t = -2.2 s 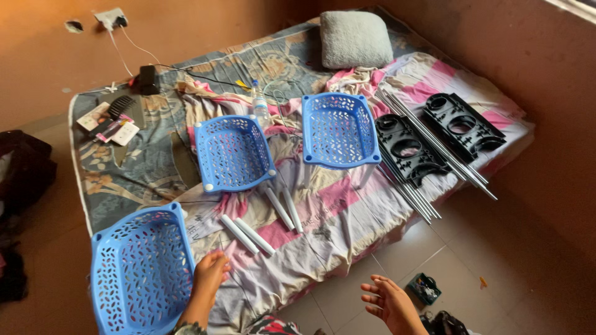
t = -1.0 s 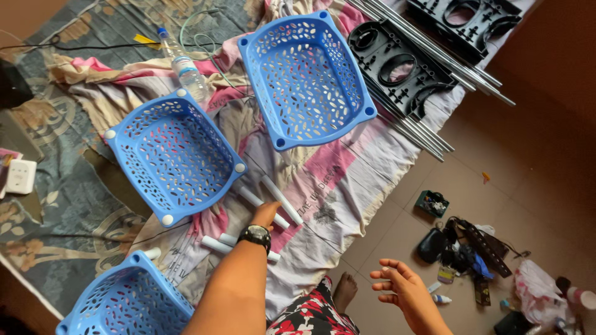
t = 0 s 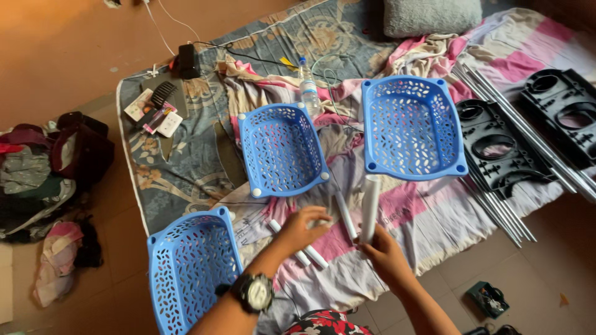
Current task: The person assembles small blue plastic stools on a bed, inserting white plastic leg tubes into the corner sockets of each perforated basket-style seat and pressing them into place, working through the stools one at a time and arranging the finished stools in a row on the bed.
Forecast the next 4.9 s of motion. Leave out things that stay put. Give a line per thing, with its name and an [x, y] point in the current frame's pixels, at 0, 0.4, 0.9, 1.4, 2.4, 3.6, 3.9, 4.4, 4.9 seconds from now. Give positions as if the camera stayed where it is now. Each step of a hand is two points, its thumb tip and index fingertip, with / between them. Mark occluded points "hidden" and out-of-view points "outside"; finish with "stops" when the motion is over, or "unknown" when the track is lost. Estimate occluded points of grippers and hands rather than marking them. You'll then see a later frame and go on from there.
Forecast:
blue perforated plastic basket seat: [282, 151] [282, 150] [283, 147] [279, 127] [329, 283] [300, 269] [302, 257] [298, 244] [299, 232]
white plastic leg tube: [370, 211] [408, 250] [419, 276] [431, 278] [460, 322] outside [348, 334] [339, 315] [324, 322]
left hand: [328, 227]/[330, 218] [281, 213]/[282, 211] [284, 202]/[289, 193] [278, 159]/[273, 128] [329, 272]/[316, 226] [278, 232]/[295, 203] [283, 208]/[310, 194] [295, 231]/[317, 201] [282, 249]/[308, 213]
right hand: [361, 245]/[360, 229] [394, 275]/[397, 259] [395, 294]/[402, 276] [405, 295]/[411, 276] outside/[460, 320] outside/[397, 311] outside/[394, 324] [382, 321]/outside [376, 333]/outside

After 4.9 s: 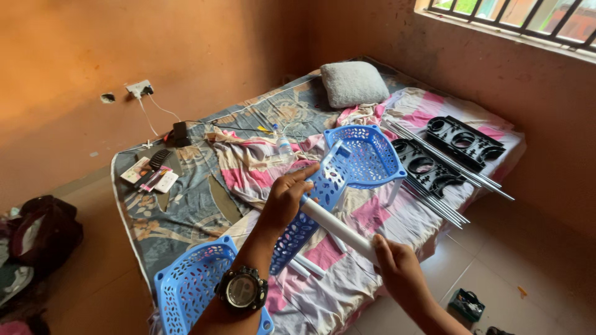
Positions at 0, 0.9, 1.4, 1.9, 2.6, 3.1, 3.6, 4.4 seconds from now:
blue perforated plastic basket seat: [308, 207] [332, 210] [327, 213] [327, 221] [297, 215] [259, 217] [254, 201] [204, 233]
white plastic leg tube: [342, 231] [348, 258] [357, 241] [351, 258] [322, 266] [279, 255] [279, 260] [283, 252]
white plastic leg tube: [339, 243] [339, 243] [339, 243] [339, 243] [339, 243] [339, 243] [339, 243] [331, 229]
left hand: [309, 185]/[319, 168] [319, 205]/[333, 183] [311, 203]/[319, 179] [305, 226]/[310, 197] [276, 229]/[284, 201] [238, 223]/[248, 198] [229, 212]/[235, 193] [190, 260]/[173, 248]
right hand: [374, 235]/[368, 257] [377, 263]/[370, 292] [400, 245]/[399, 254] [391, 264]/[392, 268] [353, 259]/[351, 290] [307, 257]/[309, 268] [300, 270]/[296, 257] [327, 249]/[328, 238]

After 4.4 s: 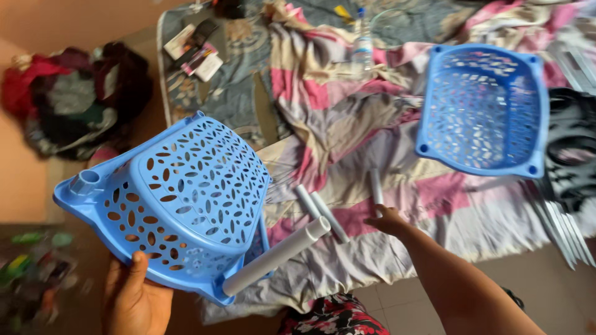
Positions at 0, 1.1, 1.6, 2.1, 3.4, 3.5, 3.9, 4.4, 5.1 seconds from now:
blue perforated plastic basket seat: [177, 205] [225, 197] [230, 270] [209, 307] outside outside [321, 325] [286, 313] [340, 331]
white plastic leg tube: [277, 256] [256, 297] outside outside outside outside outside outside outside
white plastic leg tube: [377, 193] [388, 189] [347, 280] [354, 325] outside outside outside outside outside
left hand: [139, 253]/[133, 218] [225, 192]/[221, 178] [233, 271]/[238, 254] [222, 321]/[220, 301] outside outside [307, 333]/[319, 310] [278, 309]/[285, 288] outside/[309, 285]
right hand: [360, 218]/[370, 202] [409, 232]/[408, 199] [352, 332]/[366, 312] outside outside outside outside outside outside

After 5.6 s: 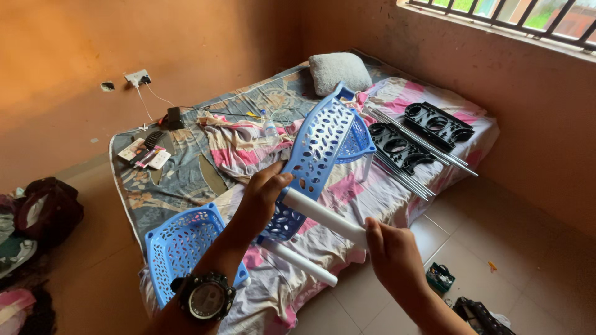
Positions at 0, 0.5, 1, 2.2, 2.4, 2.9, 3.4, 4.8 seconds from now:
blue perforated plastic basket seat: [310, 160] [303, 164] [254, 168] [180, 165] [165, 158] [172, 150] [181, 145] [178, 157]
white plastic leg tube: [300, 262] [302, 261] [254, 253] [231, 150] [215, 141] [212, 132] [222, 125] hidden
white plastic leg tube: [326, 218] [315, 232] [279, 229] [253, 192] [248, 173] [249, 152] [256, 150] [192, 209]
white plastic leg tube: [287, 232] [287, 232] [287, 232] [287, 232] [287, 232] [281, 227] [314, 197] [219, 155]
left hand: [285, 178]/[287, 169] [278, 195]/[294, 189] [233, 192]/[250, 187] [140, 165]/[144, 158] [142, 169]/[128, 165] [158, 157]/[144, 158] [159, 157]/[157, 154] [158, 148]/[179, 139]
right hand: [368, 222]/[370, 247] [348, 236]/[350, 238] [299, 234]/[306, 251] [326, 223]/[326, 202] [316, 243]/[309, 231] [299, 245]/[290, 238] [321, 214]/[320, 197] [227, 158]/[223, 134]

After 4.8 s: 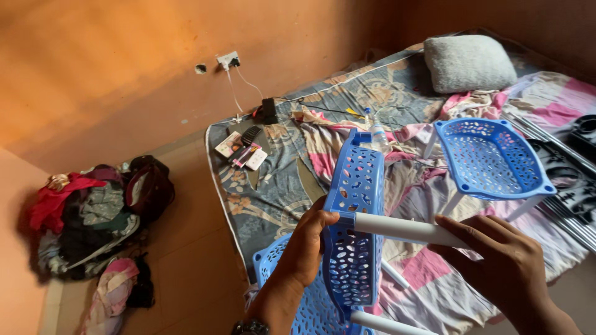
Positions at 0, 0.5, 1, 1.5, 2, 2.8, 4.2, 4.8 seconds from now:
blue perforated plastic basket seat: [355, 228] [408, 259] [467, 286] [522, 330] outside [527, 289] [465, 271] [485, 254]
white plastic leg tube: hidden [477, 294] [508, 322] outside outside hidden hidden [530, 298]
white plastic leg tube: [391, 326] outside outside outside outside outside outside outside
white plastic leg tube: [413, 232] [488, 275] outside outside outside outside [532, 333] outside
left hand: [332, 215]/[349, 195] [388, 231]/[401, 227] [493, 228]/[488, 237] [540, 263]/[532, 270] [552, 299]/[537, 311] [534, 271]/[524, 275] [457, 255]/[467, 255] [454, 262]/[465, 262]
right hand: [435, 246]/[438, 214] [507, 293]/[522, 262] outside outside outside outside outside outside

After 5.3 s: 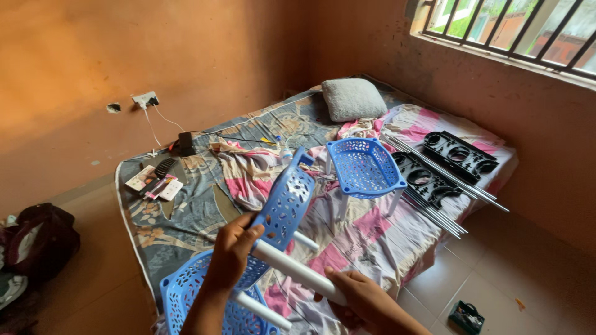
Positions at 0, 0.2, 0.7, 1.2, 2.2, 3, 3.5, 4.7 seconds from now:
blue perforated plastic basket seat: [279, 214] [276, 211] [236, 250] [175, 242] outside [227, 253] [271, 261] [320, 206]
white plastic leg tube: [305, 241] [307, 229] [282, 179] [180, 166] [82, 280] [256, 182] [305, 198] [373, 164]
white plastic leg tube: [264, 311] [264, 297] [292, 245] [224, 208] [171, 291] [273, 241] [302, 264] hidden
white plastic leg tube: [299, 273] [289, 284] outside [251, 269] [228, 307] [283, 314] outside [303, 306]
white plastic leg tube: hidden hidden [296, 270] [296, 270] [290, 260] [319, 221] [330, 264] [358, 246]
left hand: [260, 226]/[271, 221] [248, 245]/[259, 233] [205, 224]/[221, 225] [135, 246]/[144, 242] outside [196, 222]/[210, 231] [269, 235]/[274, 251] [321, 219]/[308, 227]
right hand: [329, 271]/[320, 299] [313, 289]/[301, 308] outside/[290, 330] [332, 277]/[336, 274] [298, 272]/[297, 272] [330, 244]/[332, 225] [346, 286]/[346, 257] [373, 247]/[363, 270]

